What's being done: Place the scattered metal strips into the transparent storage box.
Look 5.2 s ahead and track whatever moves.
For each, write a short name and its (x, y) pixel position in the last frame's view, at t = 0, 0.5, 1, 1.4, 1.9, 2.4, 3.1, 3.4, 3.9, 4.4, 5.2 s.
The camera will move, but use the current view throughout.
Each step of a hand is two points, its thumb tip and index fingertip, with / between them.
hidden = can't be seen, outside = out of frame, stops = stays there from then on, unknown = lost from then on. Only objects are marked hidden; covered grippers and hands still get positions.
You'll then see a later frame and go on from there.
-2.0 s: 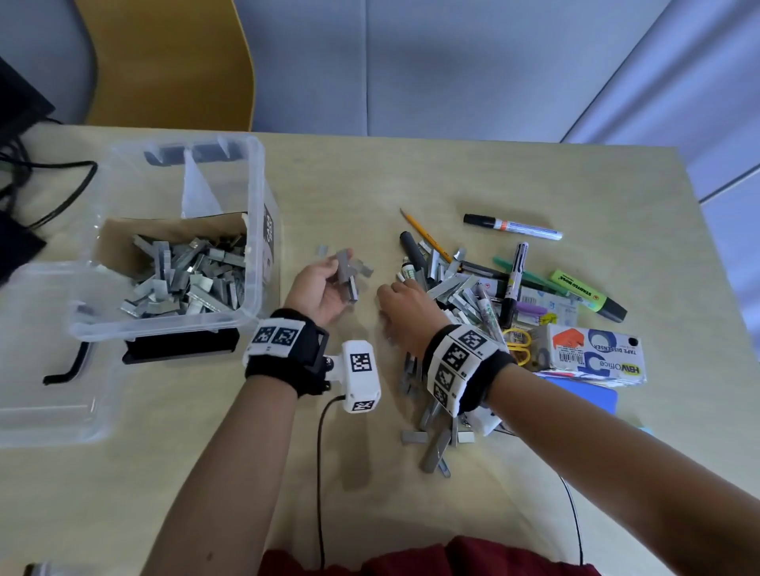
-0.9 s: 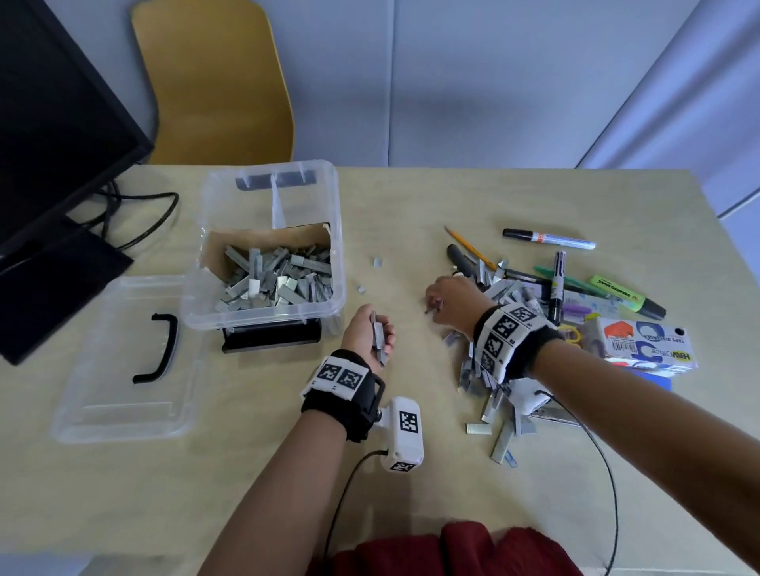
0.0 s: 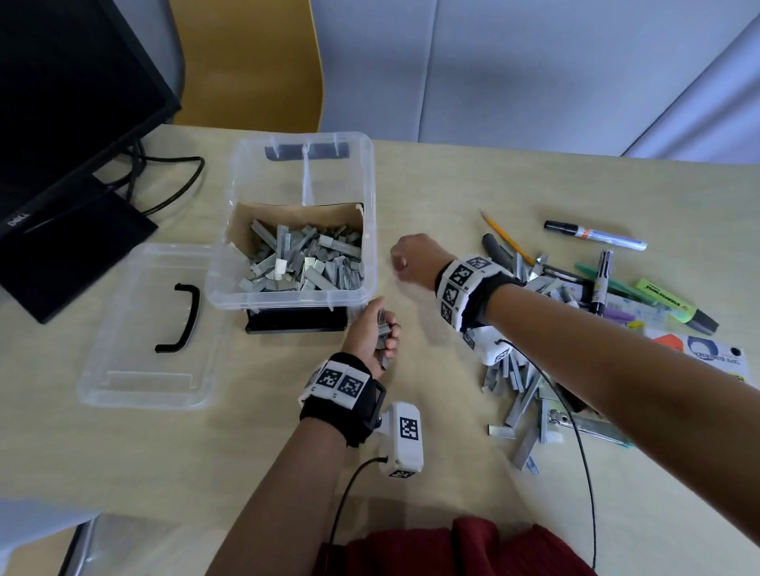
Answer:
first bunch of metal staple strips: (382, 335) (385, 336) (394, 332) (405, 341) hidden hidden hidden hidden hidden hidden hidden
second bunch of metal staple strips: hidden hidden hidden hidden hidden hidden (446, 322) (423, 332) (409, 338) (424, 337) (384, 355)
left hand: (385, 299)/(390, 321) (386, 299)/(392, 319) (388, 291)/(406, 311) (412, 299)/(411, 323) (415, 198)/(412, 233) (336, 198)/(342, 217) (440, 304)/(461, 323) (424, 312)/(431, 322) (409, 320)/(419, 328) (422, 322)/(433, 325) (377, 320)/(380, 330)
right hand: (407, 270)/(404, 278) (396, 279)/(389, 274) (401, 304)/(397, 296) (485, 286)/(463, 270) (474, 305)/(471, 310) (480, 310)/(473, 306) (463, 324)/(459, 306) (494, 383)/(473, 346) (466, 354)/(462, 330) (461, 310)/(451, 306) (443, 347)/(439, 330)

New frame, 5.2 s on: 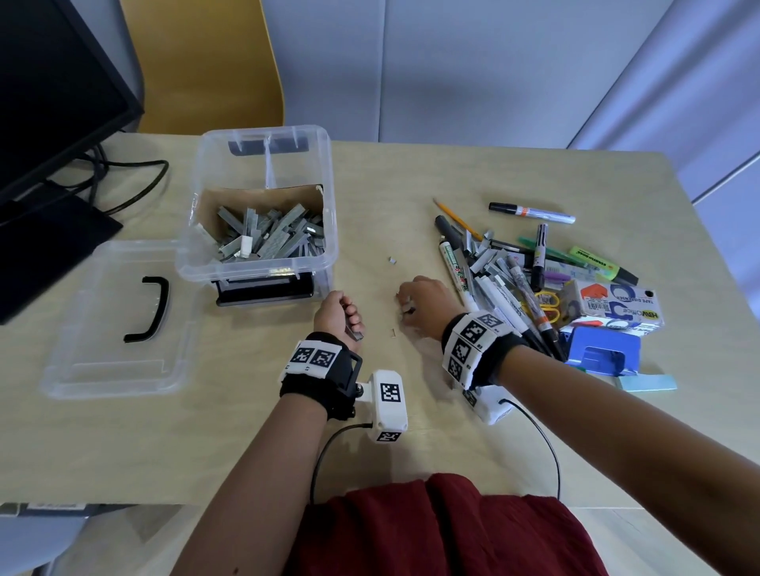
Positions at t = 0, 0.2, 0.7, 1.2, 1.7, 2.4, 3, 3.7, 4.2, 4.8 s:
second bunch of metal staple strips: (351, 328) (363, 317) (354, 316) (381, 288) hidden hidden hidden hidden hidden hidden
left hand: (343, 296)/(346, 302) (357, 290)/(368, 296) (354, 285)/(351, 298) (397, 251)/(390, 266) (305, 187)/(311, 200) (407, 280)/(402, 270) (380, 244)/(388, 250) (387, 251)/(382, 261) (426, 270)/(428, 281) (450, 297)/(449, 310)
right hand: (405, 315)/(401, 302) (382, 294)/(384, 284) (395, 337)/(389, 325) (398, 336)/(398, 333) (401, 295)/(402, 291) (429, 307)/(424, 307) (486, 275)/(490, 276) (460, 306)/(464, 315) (486, 285)/(497, 289) (489, 262)/(501, 276)

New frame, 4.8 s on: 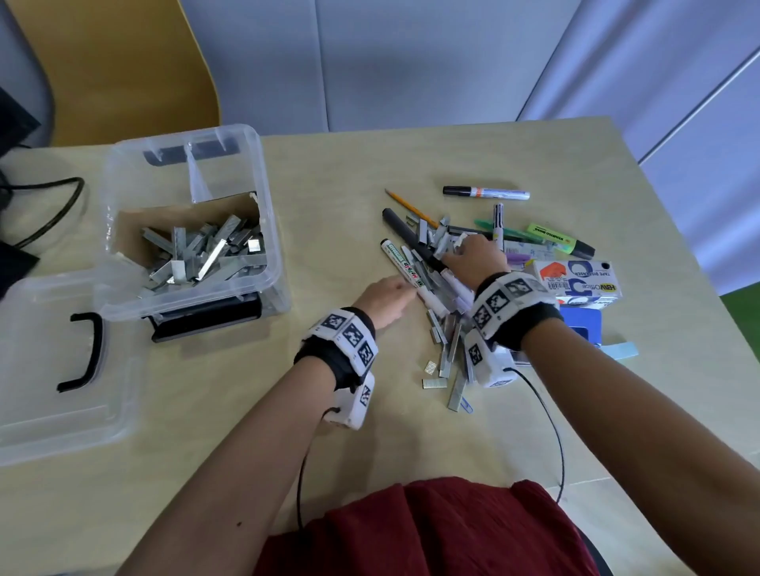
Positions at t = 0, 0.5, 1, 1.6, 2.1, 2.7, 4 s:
third bunch of metal staple strips: hidden hidden hidden (389, 295) (351, 244) (201, 243) hidden
fourth bunch of metal staple strips: hidden hidden hidden hidden (453, 294) (325, 266) hidden
left hand: (411, 293)/(412, 306) (415, 287)/(409, 300) (428, 328)/(415, 320) (389, 295)/(392, 303) (374, 245)/(368, 252) (213, 214)/(217, 220) (165, 242)/(166, 259)
right hand: (448, 252)/(460, 265) (460, 283)/(477, 292) (435, 352)/(460, 332) (435, 344)/(446, 328) (448, 267)/(432, 286) (298, 245)/(299, 261) (292, 212)/(275, 217)

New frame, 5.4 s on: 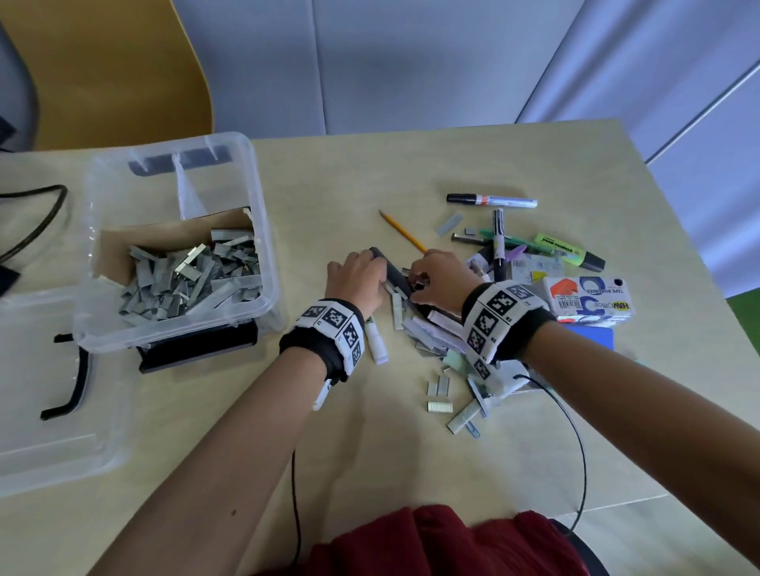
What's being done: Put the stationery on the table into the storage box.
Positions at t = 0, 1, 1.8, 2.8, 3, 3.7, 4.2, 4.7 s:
fifth bunch of metal staple strips: hidden (370, 299) (349, 294) hidden hidden hidden hidden hidden
short metal staple strip: (449, 223) (449, 223) (449, 223) (388, 237) (366, 227) hidden hidden hidden
white marker with green label: (375, 340) (375, 340) (375, 340) (375, 340) (375, 340) (328, 346) (317, 342) (317, 342)
dark grey pen: (393, 273) hidden (400, 258) stops
left hand: (373, 273)/(382, 273) (372, 274)/(386, 273) (358, 250)/(362, 276) (274, 159)/(293, 184) (330, 214)/(359, 236) (322, 300)/(341, 307) (330, 286)/(350, 296) (323, 278)/(332, 294)
right hand: (414, 291)/(415, 282) (376, 284)/(353, 280) (414, 280)/(406, 280) (390, 249)/(383, 229) (367, 237)/(363, 217) (384, 303)/(386, 297) (360, 288)/(365, 271) (379, 278)/(379, 281)

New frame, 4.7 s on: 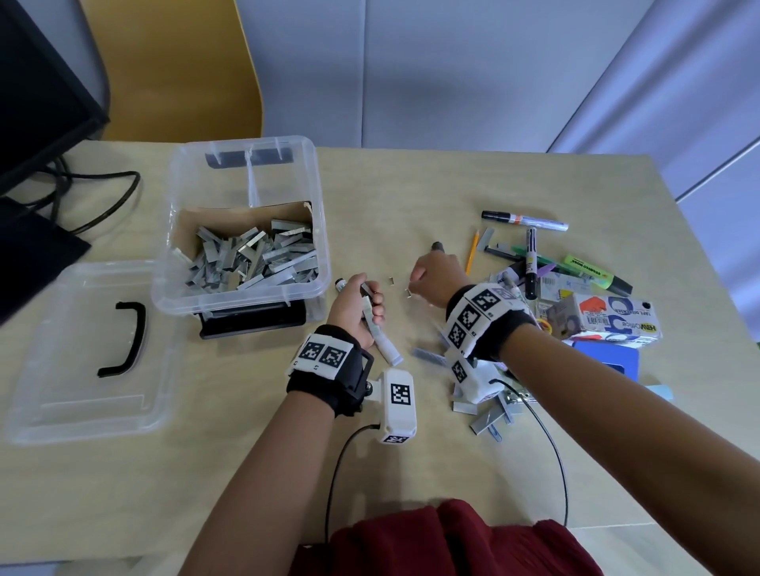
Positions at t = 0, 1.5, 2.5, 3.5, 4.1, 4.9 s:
sixth bunch of metal staple strips: (367, 303) (355, 227) hidden hidden hidden hidden
left hand: (364, 275)/(373, 289) (347, 175)/(362, 202) (414, 297)/(424, 318) (377, 317)/(404, 319) (353, 306)/(377, 329) (361, 316)/(383, 330)
right hand: (415, 281)/(414, 284) (406, 296)/(408, 295) (449, 298)/(441, 295) (434, 323)/(429, 322) (430, 347)/(422, 331) (411, 328)/(408, 333)

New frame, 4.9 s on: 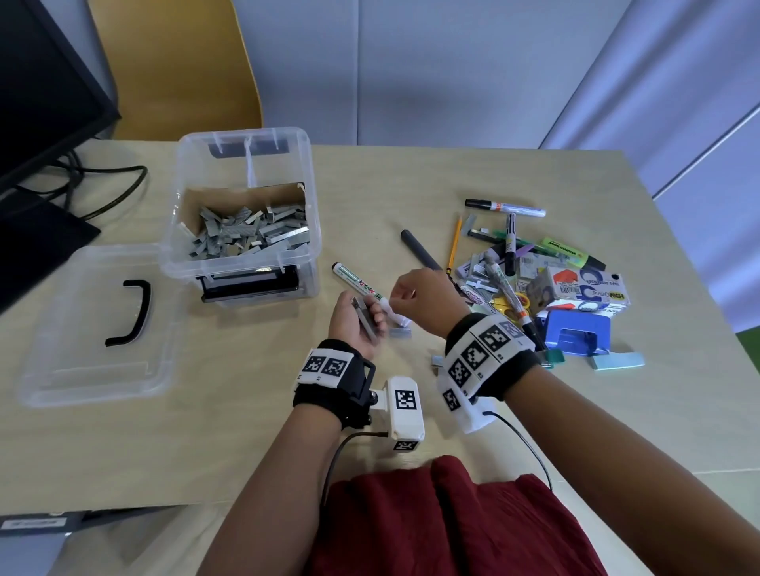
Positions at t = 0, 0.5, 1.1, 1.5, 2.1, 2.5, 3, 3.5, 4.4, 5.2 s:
seventh bunch of metal staple strips: (365, 319) (351, 323) (342, 322) (346, 325) (323, 337) (348, 331) (336, 203) hidden hidden hidden
white marker with green label: (367, 292) (367, 292) (367, 292) (367, 292) (350, 268) (377, 286) stops
left hand: (351, 290)/(371, 299) (339, 293)/(367, 293) (329, 297)/(341, 305) (323, 299)/(352, 302) (301, 306)/(318, 315) (336, 298)/(351, 305) (324, 161)/(343, 197) (220, 179)/(225, 191) (399, 304)/(400, 315) (407, 316)/(424, 317)
right hand: (396, 296)/(395, 303) (391, 305)/(402, 303) (424, 307)/(429, 306) (370, 301)/(381, 302) (362, 300)/(358, 301) (347, 309)/(346, 306) (463, 321)/(452, 330) (440, 323)/(435, 325) (445, 327)/(439, 315) (418, 338)/(413, 326)

